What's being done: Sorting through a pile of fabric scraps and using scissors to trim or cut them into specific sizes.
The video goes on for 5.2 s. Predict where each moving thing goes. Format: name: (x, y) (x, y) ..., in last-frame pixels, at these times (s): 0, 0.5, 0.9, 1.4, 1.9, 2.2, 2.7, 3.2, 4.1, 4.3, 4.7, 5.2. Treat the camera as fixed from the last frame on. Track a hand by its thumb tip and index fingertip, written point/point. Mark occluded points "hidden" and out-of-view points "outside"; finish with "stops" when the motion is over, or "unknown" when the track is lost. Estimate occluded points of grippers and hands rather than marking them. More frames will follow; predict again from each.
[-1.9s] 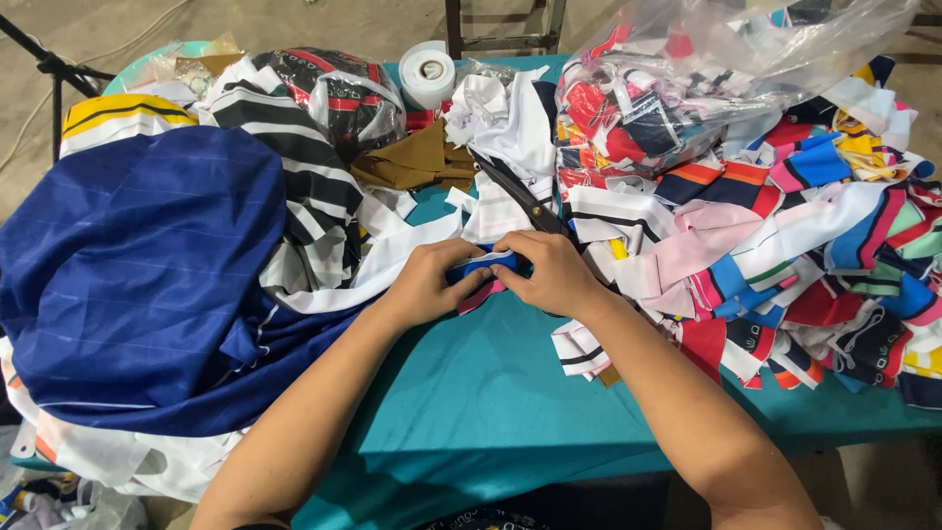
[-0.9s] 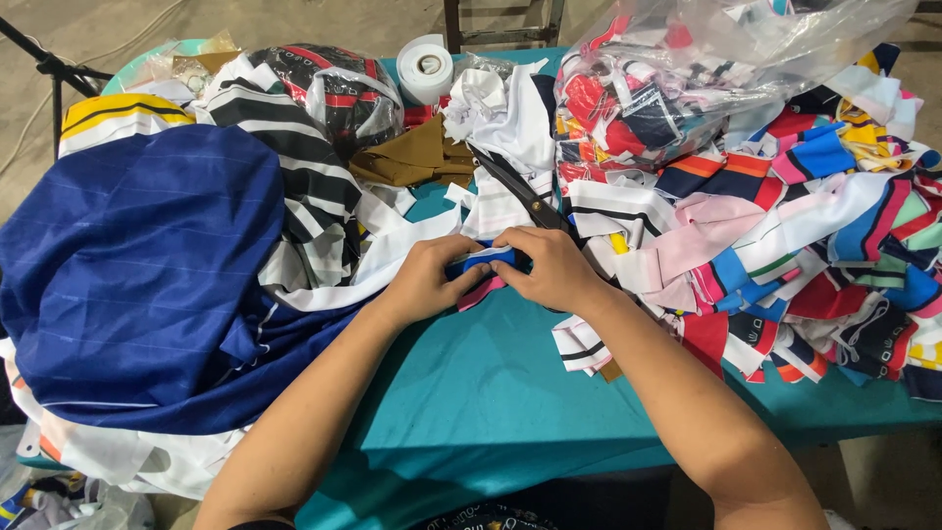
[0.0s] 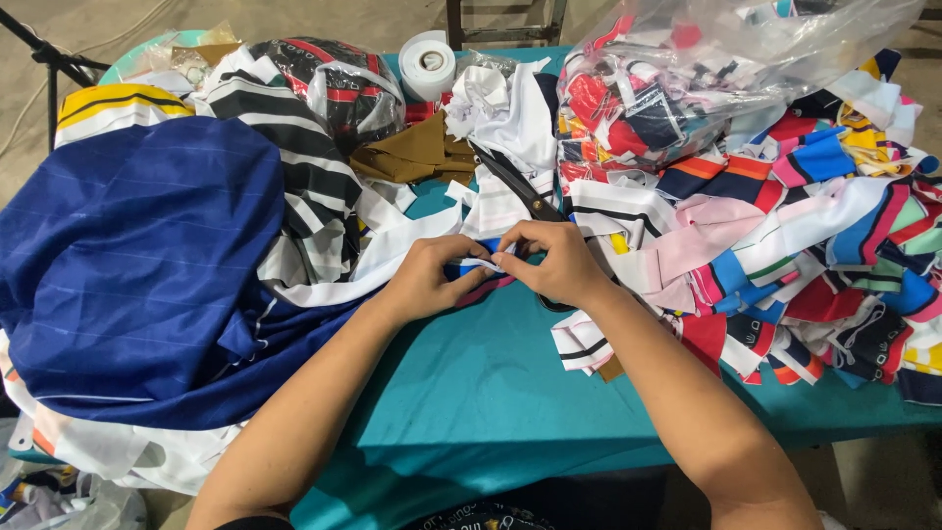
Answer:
blue, pink and white striped fabric piece: (480, 266) (483, 264) (484, 268) (489, 267) (493, 240) (492, 241) (476, 223) (508, 221) (498, 240) (491, 249) (495, 254) (493, 258)
left hand: (487, 269)/(491, 258) (485, 275)/(480, 266) (484, 283)/(474, 274) (491, 275)/(482, 266) (475, 245)/(472, 246) (467, 241)/(475, 212) (441, 225)/(442, 205) (457, 234)/(441, 213) (474, 248)/(472, 215) (474, 234)/(475, 218) (481, 262)/(489, 235) (479, 261)/(490, 231)
right hand: (498, 252)/(496, 253) (509, 259)/(503, 249) (514, 244)/(498, 265) (517, 226)/(501, 240) (526, 231)/(509, 229) (524, 237)/(512, 232) (549, 218)/(524, 223) (573, 211)/(572, 192) (518, 219)/(524, 196) (481, 252)/(489, 207) (509, 255)/(490, 208) (499, 254)/(493, 241)

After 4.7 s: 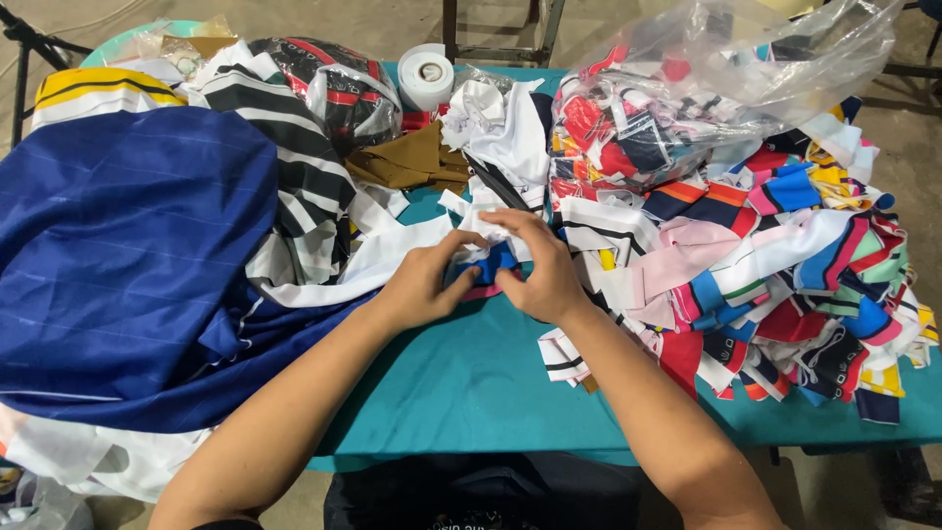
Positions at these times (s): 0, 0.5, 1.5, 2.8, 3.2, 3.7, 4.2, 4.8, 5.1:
right hand: (501, 266)/(486, 220) (491, 265)/(486, 252) (487, 274)/(489, 267) (484, 270)/(488, 263) (481, 273)/(488, 257) (482, 278)/(490, 265) (488, 268)/(494, 261) (481, 266)/(490, 230) (484, 264)/(495, 234)

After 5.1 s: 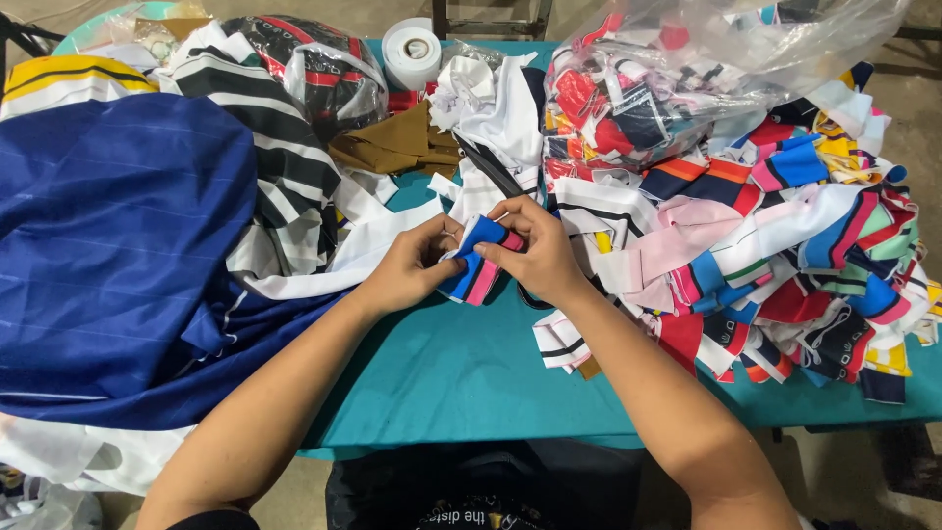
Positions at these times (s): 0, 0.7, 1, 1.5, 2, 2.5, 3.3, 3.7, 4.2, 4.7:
right hand: (477, 248)/(487, 217) (474, 250)/(482, 231) (474, 251)/(482, 233) (472, 248)/(475, 227) (473, 246)/(478, 239) stops

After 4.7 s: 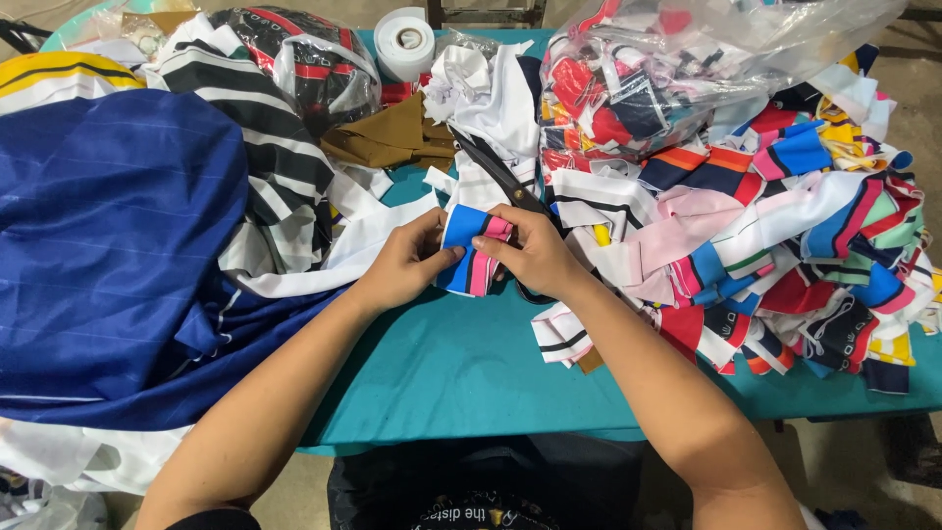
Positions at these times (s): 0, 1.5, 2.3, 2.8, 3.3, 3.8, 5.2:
blue, pink and white striped fabric piece: (473, 250) (470, 249) (467, 255) (468, 258) (475, 252) (475, 248) (553, 179)
left hand: (461, 250)/(467, 242) (460, 246)/(470, 231) (447, 236)/(458, 230) (457, 255)/(456, 237) (457, 253)/(453, 230) (461, 247)/(467, 229) (548, 169)/(550, 165)
right hand: (472, 241)/(472, 237) (471, 243)/(466, 237) (487, 239)/(462, 240) (486, 251)/(458, 243) (468, 251)/(464, 233) (473, 250)/(471, 234) (567, 178)/(567, 172)

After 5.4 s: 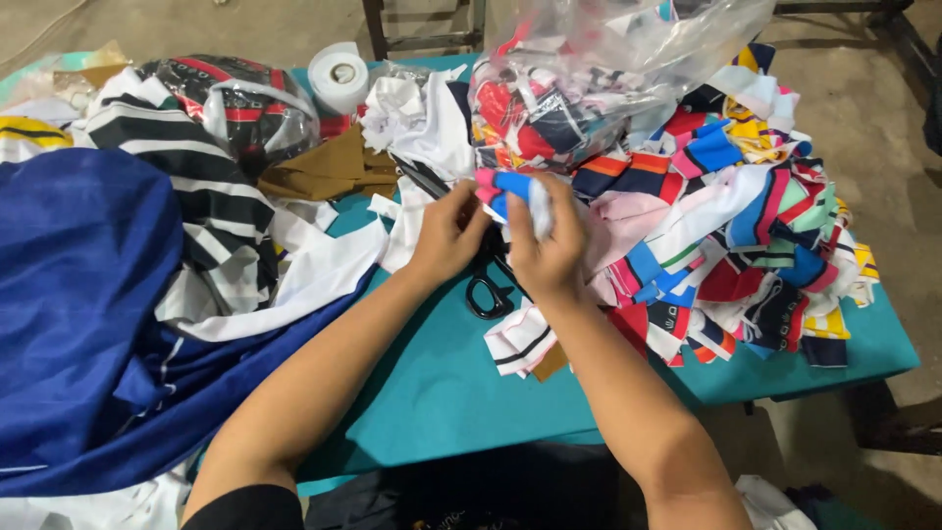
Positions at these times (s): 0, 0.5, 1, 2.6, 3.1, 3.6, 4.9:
blue, pink and white striped fabric piece: (514, 197) outside (699, 16) (600, 60) stops
left hand: (495, 202)/(491, 199) (504, 224)/(505, 225) (504, 224)/(506, 226) (702, 340)/(713, 311) unknown
right hand: (514, 191)/(524, 178) outside (705, 6)/outside (705, 340)/(664, 313) (646, 293)/(639, 283) (642, 293)/(638, 284) (667, 222)/(697, 190)

